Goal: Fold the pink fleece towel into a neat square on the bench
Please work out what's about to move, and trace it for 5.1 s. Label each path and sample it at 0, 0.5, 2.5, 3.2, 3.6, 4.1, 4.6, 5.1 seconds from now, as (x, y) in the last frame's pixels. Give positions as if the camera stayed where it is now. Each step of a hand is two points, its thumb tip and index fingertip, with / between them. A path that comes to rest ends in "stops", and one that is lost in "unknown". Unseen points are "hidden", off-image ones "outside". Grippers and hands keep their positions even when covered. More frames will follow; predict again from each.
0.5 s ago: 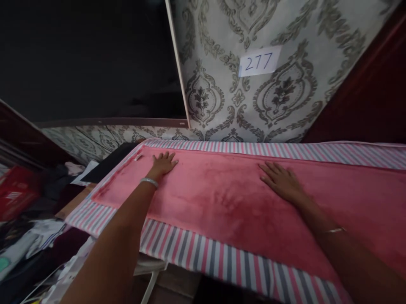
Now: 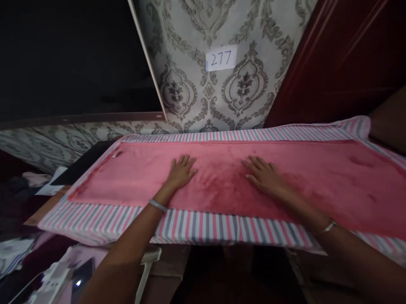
pink fleece towel: (244, 177) (244, 177) (253, 179) (244, 177) (241, 178) (244, 181) stops
left hand: (197, 169)/(196, 158) (204, 171)/(201, 160) (136, 158)/(136, 158) (186, 200)/(194, 186) (187, 204)/(195, 188) (186, 204)/(195, 188) (188, 202)/(195, 188) (190, 200)/(197, 194)
right hand: (246, 172)/(242, 161) (259, 184)/(257, 171) (259, 185)/(255, 172) (252, 176)/(248, 166) (178, 163)/(173, 154) (202, 146)/(201, 145) (192, 140)/(195, 142) (199, 143)/(200, 141)

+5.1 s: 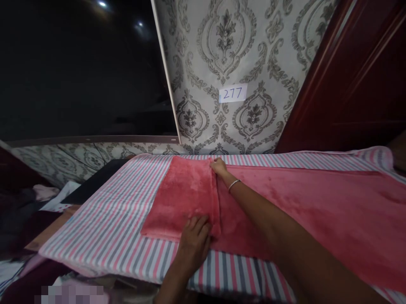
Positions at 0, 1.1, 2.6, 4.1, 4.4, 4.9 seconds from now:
pink fleece towel: (257, 209) (277, 211) (258, 207) (265, 212) (268, 211) (268, 211)
left hand: (205, 232)/(212, 225) (242, 240)/(247, 231) (166, 241)/(175, 213) (221, 236)/(217, 212) (227, 241)/(229, 217) (211, 212)/(214, 199)
right hand: (211, 166)/(211, 164) (232, 165)/(235, 159) (193, 166)/(193, 164) (223, 167)/(225, 160) (225, 170)/(223, 159) (213, 171)/(216, 158)

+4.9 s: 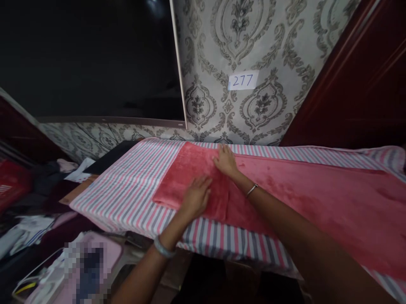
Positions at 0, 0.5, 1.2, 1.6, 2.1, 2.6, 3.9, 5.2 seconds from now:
pink fleece towel: (260, 194) (257, 193) (257, 193) (257, 193) (257, 193) (257, 193) (255, 188) (250, 189)
left hand: (208, 189)/(213, 179) (195, 179)/(190, 167) (198, 156)/(195, 149) (199, 157)/(194, 150) (195, 174)/(193, 162) (190, 183)/(189, 170) (219, 167)/(221, 165) (221, 162)/(221, 157)
right hand: (214, 157)/(218, 145) (207, 169)/(217, 160) (211, 161)/(220, 153) (211, 161)/(222, 154) (201, 184)/(211, 166) (200, 197)/(211, 177) (245, 191)/(240, 180) (218, 171)/(216, 174)

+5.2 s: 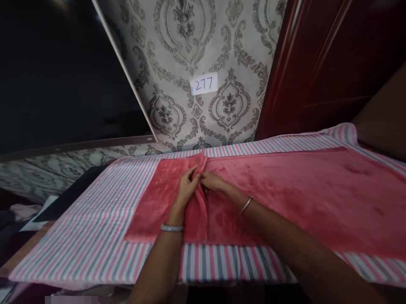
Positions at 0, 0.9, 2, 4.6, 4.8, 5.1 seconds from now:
pink fleece towel: (235, 196) (233, 199) (221, 187) (221, 192) (224, 190) (218, 192)
left hand: (200, 174)/(199, 167) (206, 183)/(206, 173) (214, 170)/(210, 161) (239, 160)/(234, 148) unknown
right hand: (199, 183)/(197, 188) (205, 166)/(203, 159) outside (261, 235)/(243, 215) (254, 233)/(240, 212) (276, 194)/(264, 179)

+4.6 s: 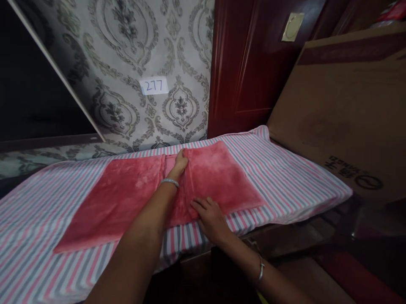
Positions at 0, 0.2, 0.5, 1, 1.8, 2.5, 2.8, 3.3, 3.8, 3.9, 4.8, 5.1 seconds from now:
right hand: (201, 216)/(187, 202) (195, 215)/(185, 200) (209, 181)/(203, 171) (210, 176)/(211, 166) (210, 152)/(208, 146) (216, 152)/(219, 147) (221, 172)/(221, 162) (228, 190)/(229, 178) (229, 174)/(229, 166) (225, 171)/(224, 163) (209, 153)/(208, 147) (210, 157)/(211, 151)

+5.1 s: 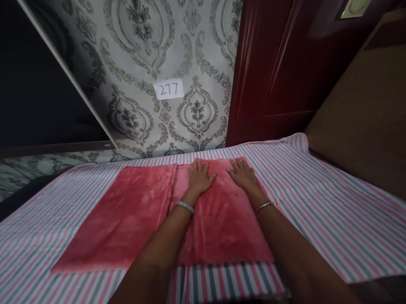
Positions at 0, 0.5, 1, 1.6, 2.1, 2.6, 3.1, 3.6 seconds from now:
left hand: (215, 175)/(207, 164) (225, 202)/(218, 183) unknown
right hand: (228, 169)/(231, 162) (234, 192)/(234, 178) (234, 178)/(232, 168) (227, 162)/(225, 157) (229, 162)/(224, 154) (232, 158)/(229, 159) (235, 161)/(232, 160) (245, 162)/(239, 156)

